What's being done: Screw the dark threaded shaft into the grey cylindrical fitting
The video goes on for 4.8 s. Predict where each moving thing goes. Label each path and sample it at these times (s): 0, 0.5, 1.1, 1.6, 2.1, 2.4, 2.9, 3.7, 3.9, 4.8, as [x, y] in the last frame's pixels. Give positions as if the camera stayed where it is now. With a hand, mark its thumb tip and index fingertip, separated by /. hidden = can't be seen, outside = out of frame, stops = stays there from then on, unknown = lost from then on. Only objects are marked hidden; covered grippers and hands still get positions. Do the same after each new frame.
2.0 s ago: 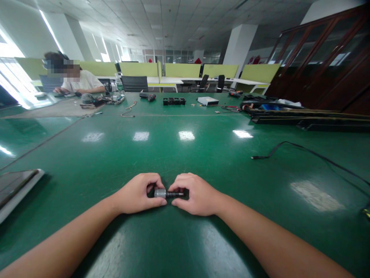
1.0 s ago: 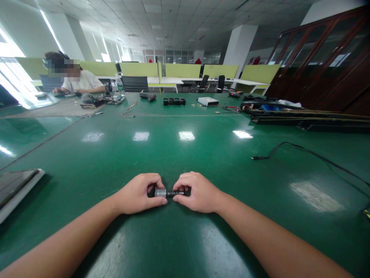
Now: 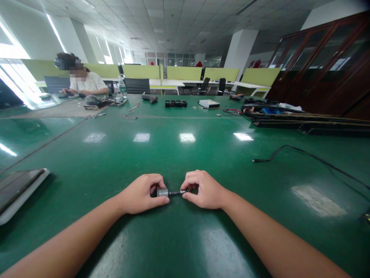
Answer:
dark threaded coil shaft: [189, 190] [179, 195] [178, 196] [179, 196] [178, 196] [179, 196] [182, 196] [193, 185] [187, 191] [178, 195]
right hand: [185, 197]/[182, 194] [178, 201]/[173, 197] [176, 202]/[173, 198] [175, 203]/[170, 196] [175, 204]/[172, 199] [175, 202]/[176, 198] [178, 203]/[179, 199] [190, 190]/[189, 189] [183, 198]/[181, 195] [176, 200]/[172, 197]

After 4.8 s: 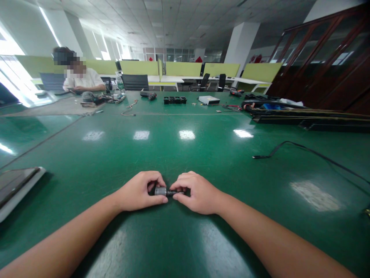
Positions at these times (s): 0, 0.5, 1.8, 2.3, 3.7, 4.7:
dark threaded coil shaft: [177, 192] [177, 193] [191, 189] [177, 193] stops
right hand: [175, 197]/[170, 194] [174, 200]/[169, 194] [187, 194]/[187, 193] [178, 200]/[170, 192] [174, 198]/[169, 192] [175, 198]/[170, 194]

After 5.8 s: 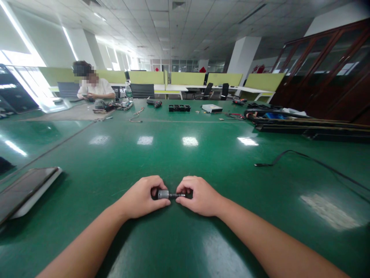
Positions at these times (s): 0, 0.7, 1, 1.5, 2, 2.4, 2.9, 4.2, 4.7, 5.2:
dark threaded coil shaft: [183, 195] [188, 190] [182, 190] [180, 194] [180, 194] [181, 195] [181, 197] [189, 189] [179, 193] [180, 197]
right hand: [179, 200]/[178, 197] [184, 195]/[183, 193] [181, 194]/[176, 190] [177, 197]/[173, 194] [178, 200]/[173, 195] [177, 201]/[172, 197] [178, 203]/[174, 199] [185, 192]/[183, 191] [182, 198]/[176, 193] [180, 201]/[172, 198]

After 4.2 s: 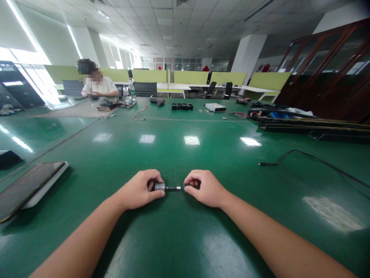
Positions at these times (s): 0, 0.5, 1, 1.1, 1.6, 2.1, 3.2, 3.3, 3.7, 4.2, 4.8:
grey cylindrical fitting with rod: [160, 187] [163, 189] [167, 192] [168, 192] [168, 191] [167, 191] [163, 188] [162, 187] [162, 186] [167, 191] [167, 192]
dark threaded coil shaft: [190, 185] [181, 189] [182, 193] [182, 193] [182, 193] [182, 193] [186, 191] [190, 186] [190, 187] [182, 192] [181, 193]
left hand: [165, 193]/[161, 189] [167, 196]/[165, 190] [171, 200]/[169, 192] [171, 200]/[169, 192] [171, 197]/[170, 192] [171, 198]/[170, 192] [166, 195]/[165, 191] [166, 193]/[164, 189] [166, 192]/[164, 188] [169, 198]/[169, 191] [171, 198]/[170, 192]
right hand: [187, 188]/[185, 187] [183, 194]/[178, 189] [181, 197]/[173, 194] [180, 198]/[173, 193] [177, 198]/[174, 194] [179, 198]/[175, 194] [183, 195]/[181, 193] [186, 190]/[185, 189] [186, 191]/[184, 190] [182, 197]/[175, 191] [181, 197]/[175, 194]

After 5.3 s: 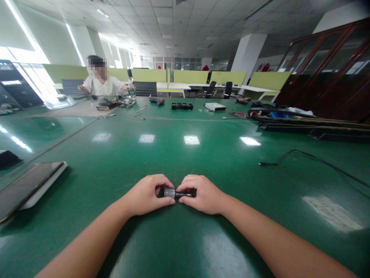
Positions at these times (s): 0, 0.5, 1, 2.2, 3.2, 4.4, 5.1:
grey cylindrical fitting with rod: [169, 193] [169, 193] [168, 193] [164, 192] [162, 190] [167, 192] [168, 191]
left hand: [173, 202]/[173, 192] [173, 202]/[172, 193] [172, 201]/[171, 193] [168, 201]/[166, 194] [167, 198]/[165, 191] [169, 201]/[170, 191] [172, 200]/[172, 191]
right hand: [180, 201]/[176, 196] [181, 202]/[179, 197] [182, 202]/[180, 197] [183, 200]/[183, 197] [185, 194]/[184, 193] [182, 196]/[177, 194] [180, 199]/[175, 194]

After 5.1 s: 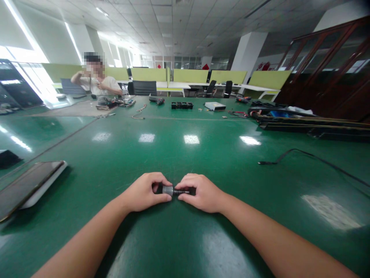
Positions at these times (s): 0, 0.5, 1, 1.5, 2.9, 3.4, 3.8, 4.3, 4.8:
dark threaded coil shaft: [183, 192] [183, 192] [187, 192] [194, 186] [183, 193] [183, 193] [183, 194] [183, 194] [189, 195]
right hand: [179, 198]/[174, 193] [180, 200]/[178, 194] [184, 197]/[184, 195] [190, 190]/[190, 189] [181, 199]/[176, 194] [180, 201]/[176, 195] [180, 201]/[178, 196] [182, 201]/[181, 198] [186, 199]/[186, 198]

